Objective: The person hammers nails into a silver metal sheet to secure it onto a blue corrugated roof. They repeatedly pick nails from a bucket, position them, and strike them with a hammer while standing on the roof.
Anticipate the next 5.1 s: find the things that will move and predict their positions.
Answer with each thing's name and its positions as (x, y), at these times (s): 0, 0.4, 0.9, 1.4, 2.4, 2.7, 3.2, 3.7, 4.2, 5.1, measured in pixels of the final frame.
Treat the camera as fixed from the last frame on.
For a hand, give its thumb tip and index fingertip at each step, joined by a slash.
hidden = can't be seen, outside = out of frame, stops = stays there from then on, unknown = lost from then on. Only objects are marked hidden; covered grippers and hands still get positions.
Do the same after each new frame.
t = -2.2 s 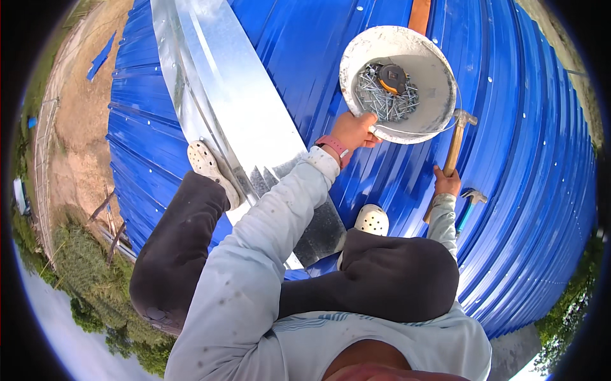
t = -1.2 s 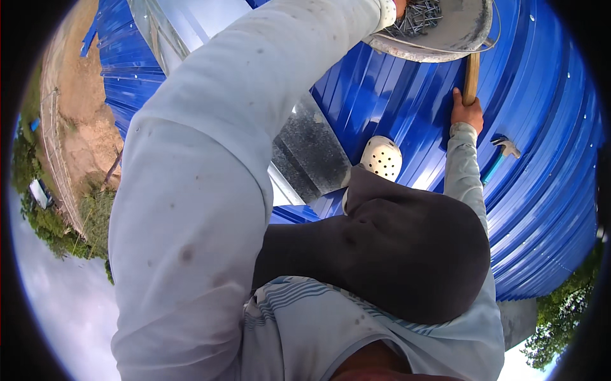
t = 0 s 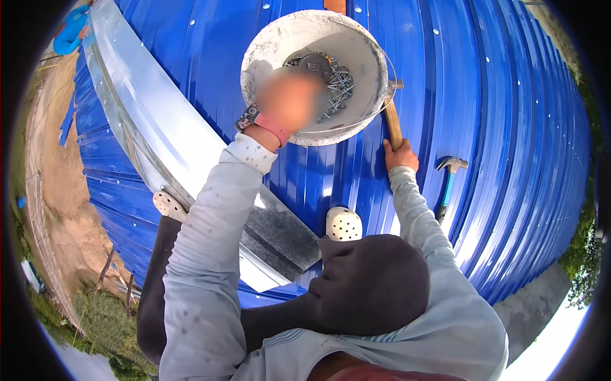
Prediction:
wooden-handled claw hammer: (393, 125) (389, 122) (390, 122) (388, 122) (390, 124) (379, 115) (395, 124) (401, 126) (442, 114) (214, 112)
metal roofing nails: hidden hidden (331, 87) (320, 80) hidden hidden hidden (361, 99) (184, 111) (167, 169)
left hand: (320, 89)/(325, 86) (330, 97)/(329, 95) (329, 84)/(330, 83) (323, 82)/(327, 80) (327, 89)/(325, 87) (332, 76)/(328, 78) (346, 85)/(342, 85) (346, 103)/(351, 86) (187, 127)/(188, 124) (172, 173)/(171, 170)
right hand: (385, 141)/(401, 144) (382, 140)/(397, 146) (384, 142)/(397, 145) (383, 142)/(397, 144) (385, 142)/(397, 146) (379, 137)/(393, 142) (384, 137)/(400, 141) (387, 135)/(405, 137) (423, 126)/(427, 132) (210, 127)/(218, 127)

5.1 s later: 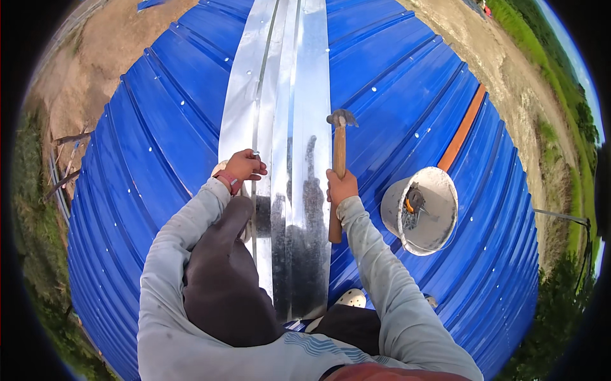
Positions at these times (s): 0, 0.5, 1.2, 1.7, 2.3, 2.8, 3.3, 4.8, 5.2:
wooden-handled claw hammer: (339, 164) (304, 169) (291, 157) (294, 160) (308, 164) (316, 200) (327, 212) (315, 215) (318, 212)
metal roofing nails: (256, 156) (247, 162) (78, 307) (116, 177) (267, 158) (268, 132) (306, 134) (306, 142) (307, 144)
left hand: (257, 165)/(257, 161) (245, 169)/(246, 166) (87, 311)/(84, 304) (120, 192)/(121, 184) (269, 160)/(269, 159) (271, 135)/(272, 134) (306, 139)/(307, 134) (305, 146)/(306, 143) (306, 148)/(308, 145)
right hand: (326, 170)/(329, 176) (298, 179)/(312, 173) (281, 175)/(298, 164) (284, 177)/(301, 166) (294, 182)/(314, 172) (304, 206)/(316, 206) (316, 218)/(325, 212) (310, 214)/(304, 219) (309, 214)/(306, 219)

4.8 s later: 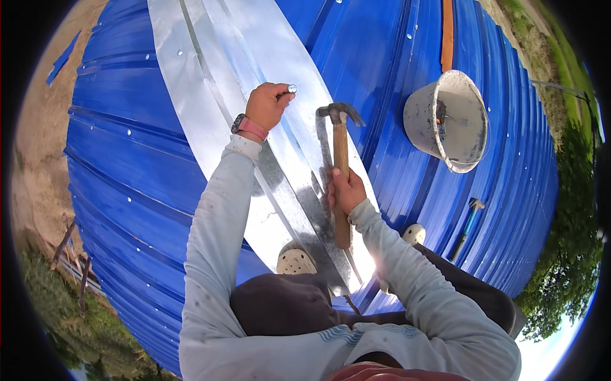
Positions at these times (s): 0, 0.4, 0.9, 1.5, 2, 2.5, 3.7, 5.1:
wooden-handled claw hammer: (341, 167) (343, 162) (341, 166) (344, 164) (346, 166) (331, 155) (332, 153) (347, 146)
metal roofing nails: (291, 90) (294, 92) (288, 90) (299, 98) stops
left hand: (293, 95)/(292, 91) (296, 97)/(296, 93) (289, 95)/(289, 90) (301, 102)/(299, 102) (302, 103)/(303, 101) (302, 100)/(302, 100) (301, 101)/(300, 100) (299, 104)/(298, 105)
right hand: (335, 169)/(330, 176) (334, 169)/(332, 175) (332, 170)/(331, 175) (335, 171)/(333, 175) (336, 171)/(336, 176) (328, 158)/(328, 177) (328, 152)/(328, 173) (340, 168)/(340, 173)

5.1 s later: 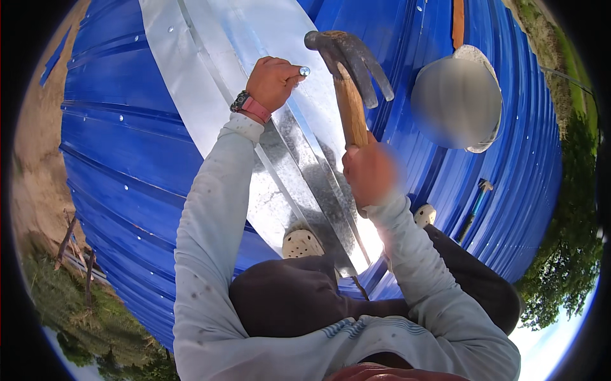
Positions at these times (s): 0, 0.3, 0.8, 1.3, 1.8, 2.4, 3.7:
wooden-handled claw hammer: (354, 120) (353, 119) (370, 110) (364, 116) (335, 130) (363, 130) (326, 129)
left hand: (301, 77)/(299, 78) (297, 79)/(295, 80) (295, 78)/(297, 76) (298, 77)/(299, 77) (291, 75)/(292, 76) (297, 80)/(301, 75) (280, 78)/(300, 65)
right hand: (348, 143)/(346, 150) (352, 142)/(348, 157) (362, 147)/(354, 152) (355, 149)/(351, 152) (334, 138)/(335, 151) (364, 139)/(353, 156) (330, 142)/(335, 147)

